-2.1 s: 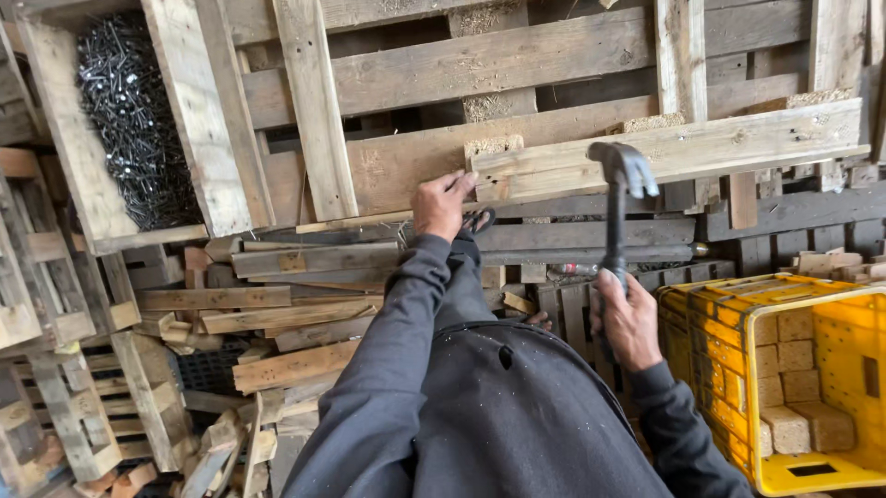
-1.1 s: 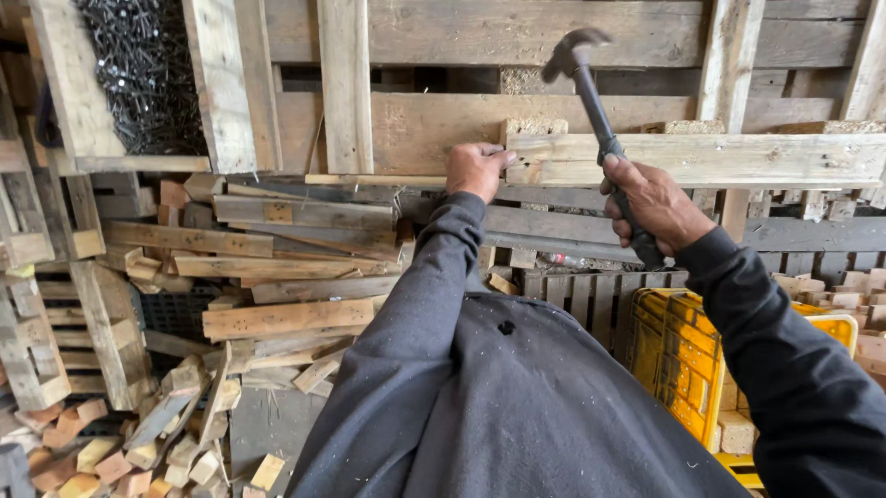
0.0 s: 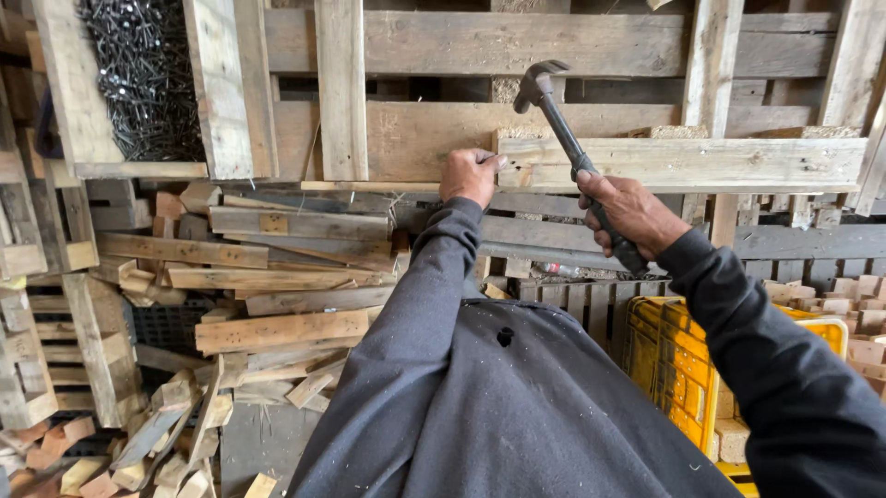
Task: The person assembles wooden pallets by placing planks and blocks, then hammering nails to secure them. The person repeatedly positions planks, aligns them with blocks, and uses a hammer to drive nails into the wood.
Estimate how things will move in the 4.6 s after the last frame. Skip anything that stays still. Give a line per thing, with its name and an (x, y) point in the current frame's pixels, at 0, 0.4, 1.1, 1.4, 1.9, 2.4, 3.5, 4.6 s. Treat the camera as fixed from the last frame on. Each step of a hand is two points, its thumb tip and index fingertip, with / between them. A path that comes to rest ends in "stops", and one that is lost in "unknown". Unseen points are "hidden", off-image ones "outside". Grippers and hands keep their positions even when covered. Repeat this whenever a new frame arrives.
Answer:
claw hammer with black grip: (574, 152) (587, 184) (573, 244) (572, 242) (572, 241) (576, 246) (641, 210) (835, 216)
steel nail: (494, 159) (501, 164) (518, 176) (520, 169) (532, 155) (528, 163) (540, 156) (533, 154)
left hand: (506, 157)/(496, 161) (497, 161)/(486, 160) (512, 157)/(521, 155) (523, 150)/(518, 157) (535, 157)/(537, 151) (539, 163)/(539, 155) (546, 161)/(546, 150) (450, 106)/(463, 103)
right hand: (584, 176)/(583, 211) (585, 222)/(579, 244) (563, 278)/(558, 294) (562, 279)/(554, 295) (564, 276)/(556, 292) (567, 281)/(560, 295) (622, 266)/(602, 273) (753, 233)/(739, 233)

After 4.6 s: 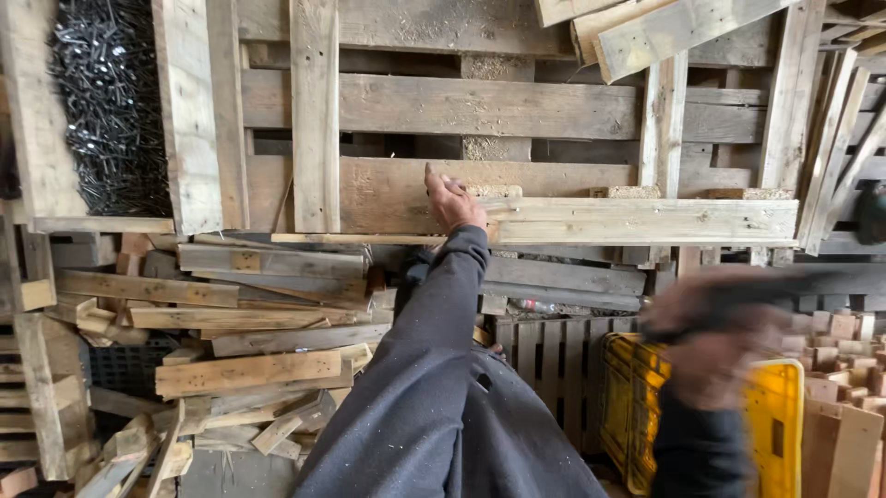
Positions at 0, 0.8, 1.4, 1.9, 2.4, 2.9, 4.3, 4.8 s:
claw hammer with black grip: (768, 288) (552, 271) (569, 269) (542, 283) (578, 282) (592, 264) (539, 281) (458, 184)
left hand: (422, 162)/(435, 159) (431, 170)/(430, 165) (446, 209)/(451, 223) (484, 225)/(479, 220) (477, 221)/(480, 207) (439, 176)/(439, 172) (449, 177)/(449, 178) (286, 147)/(288, 136)
right hand: (699, 301)/(688, 297) (548, 302)/(546, 318) (559, 320)/(554, 332) (539, 329)/(533, 341) (565, 344)/(556, 345) (581, 345)/(572, 349) (541, 323)/(541, 335) (470, 238)/(474, 246)

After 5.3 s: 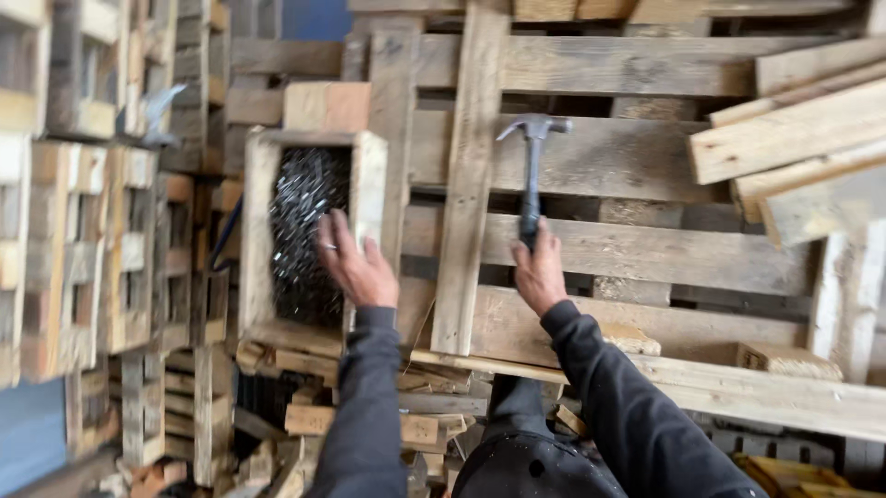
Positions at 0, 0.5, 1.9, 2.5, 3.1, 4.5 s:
claw hammer with black grip: (532, 180) (526, 223) stops
pale plank with three blocks nailed on: (768, 398) (853, 426) outside outside hidden hidden
left hand: (376, 240)/(353, 218) (718, 392)/(698, 366) outside outside (741, 466)/(740, 437) (608, 25)/outside
right hand: (517, 244)/(533, 224) (768, 425)/(761, 408) outside outside (802, 489)/(791, 468) (723, 1)/outside

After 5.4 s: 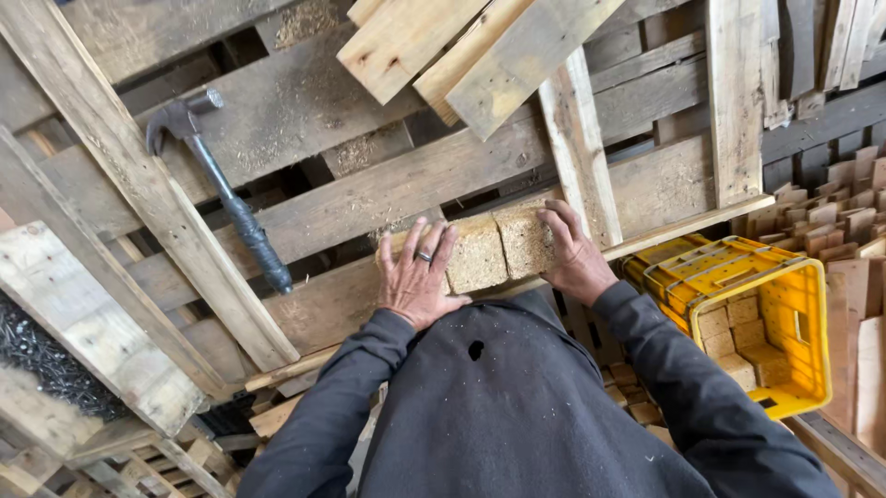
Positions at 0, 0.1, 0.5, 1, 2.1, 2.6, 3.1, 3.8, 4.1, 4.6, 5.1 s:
chipboard block: (413, 263) (414, 260) (408, 270) (411, 267) (411, 267) (411, 267) (419, 261) (450, 237) (425, 265) (429, 286) (423, 298)
chipboard block: (473, 253) (477, 252) (471, 261) (473, 258) (547, 256) (553, 243) stops
chipboard block: (527, 241) (547, 238) (696, 190) (686, 198) (680, 208) (705, 195) stops
left hand: (468, 308)/(450, 228) (472, 307)/(453, 226) (496, 296)/(497, 215) (496, 292)/(500, 218) (574, 284)/(578, 224) (570, 274)/(559, 202) (409, 288)/(385, 217) (444, 204)/(438, 193) (401, 245)/(394, 223) (414, 233)/(418, 200) (415, 319)/(403, 254)
right hand: (558, 261)/(545, 213) (571, 266)/(567, 212) (721, 227)/(725, 150) (714, 221)/(685, 177) (708, 223)/(687, 182) (614, 279)/(623, 222) (453, 276)/(462, 251) (495, 211)/(483, 207) (454, 264)/(458, 261) (382, 349)/(380, 335) (468, 320)/(461, 289)

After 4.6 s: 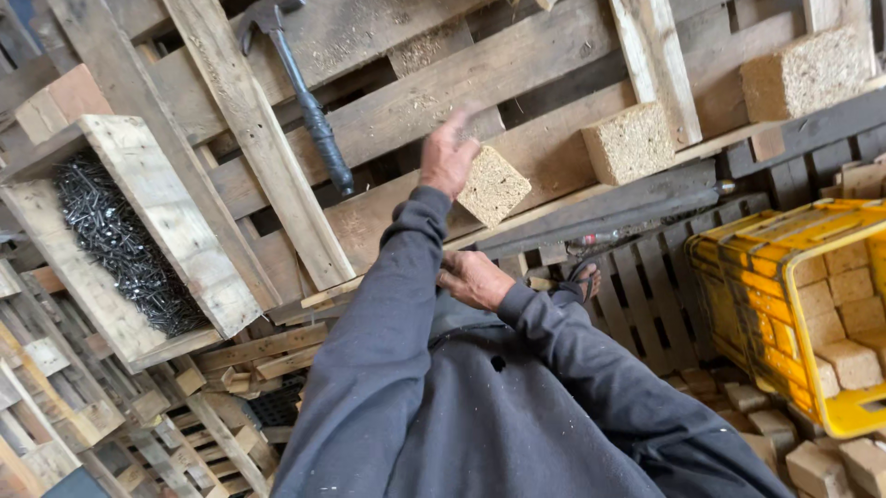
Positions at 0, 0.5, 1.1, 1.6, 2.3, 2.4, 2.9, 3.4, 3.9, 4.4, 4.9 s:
chipboard block: (491, 185) (485, 204) (486, 201) (494, 201) (482, 204) stops
left hand: (477, 137)/(480, 104) (474, 244)/(463, 170) (493, 245)/(473, 231) (500, 251)/(483, 233) (628, 212)/(615, 117) (619, 199)/(594, 119) (614, 209)/(596, 119) (615, 166)/(589, 76) outside/(498, 1) (593, 27)/(508, 53) (646, 39)/(568, 67)
right hand: (440, 272)/(437, 262) (530, 252)/(521, 217) (532, 221)/(541, 200) (540, 224)/(544, 212) (654, 214)/(662, 178) (653, 223)/(667, 189) (642, 237)/(640, 219) (644, 127)/(667, 102) (629, 101)/(635, 90) (620, 112)/(633, 95) outside

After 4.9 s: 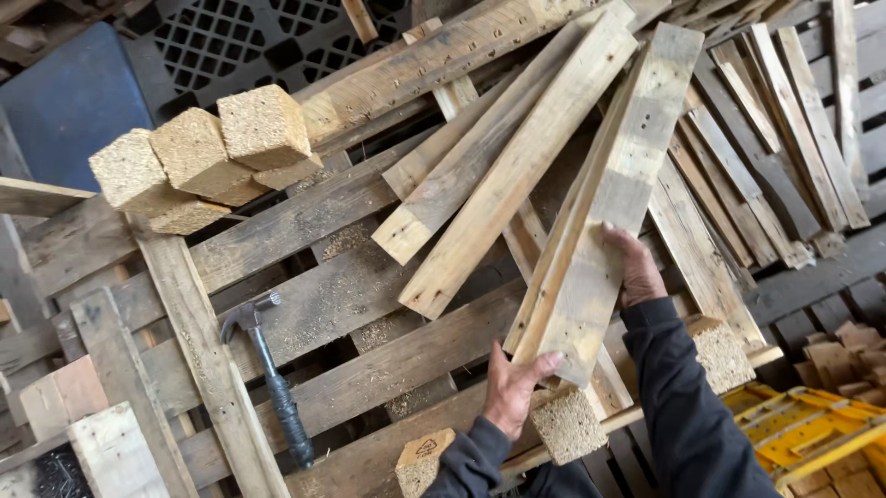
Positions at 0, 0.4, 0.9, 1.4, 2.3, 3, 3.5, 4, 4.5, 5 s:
grey plank with yellowish patches: (620, 208) (635, 250) (632, 255) (634, 239) (612, 230) (563, 248) (614, 416) (586, 439) (574, 432) (582, 433)
pair of pale stacked planks: (574, 208) (599, 241) (597, 240) (605, 228) (564, 246) (538, 224) (549, 236) stops
pale plank with knotted end: (519, 163) (526, 151) (509, 143) (502, 101) (517, 136) stops
weathered grey-streaked plank: (478, 149) (489, 144) (538, 92) (526, 61) (447, 169) stops
brown wooden plank: (450, 138) (451, 136) (468, 120) hidden hidden hidden hidden hidden hidden hidden
left hand: (551, 355)/(506, 332) (494, 257)/(457, 195) (464, 212)/(440, 132) (440, 167)/(425, 111) (523, 321)/(531, 233) (479, 320)/(447, 277) outside/(483, 425) outside/(512, 425) (685, 435)/(660, 365) (689, 438)/(673, 371)
right hand: (615, 227)/(599, 233) (596, 274)/(593, 270) (593, 280)/(588, 276) (594, 274)/(593, 268) (570, 278)/(604, 258) (749, 166)/(741, 171) (815, 337)/(808, 320) (747, 399)/(767, 364) (651, 426)/(721, 383) (659, 427)/(719, 385)

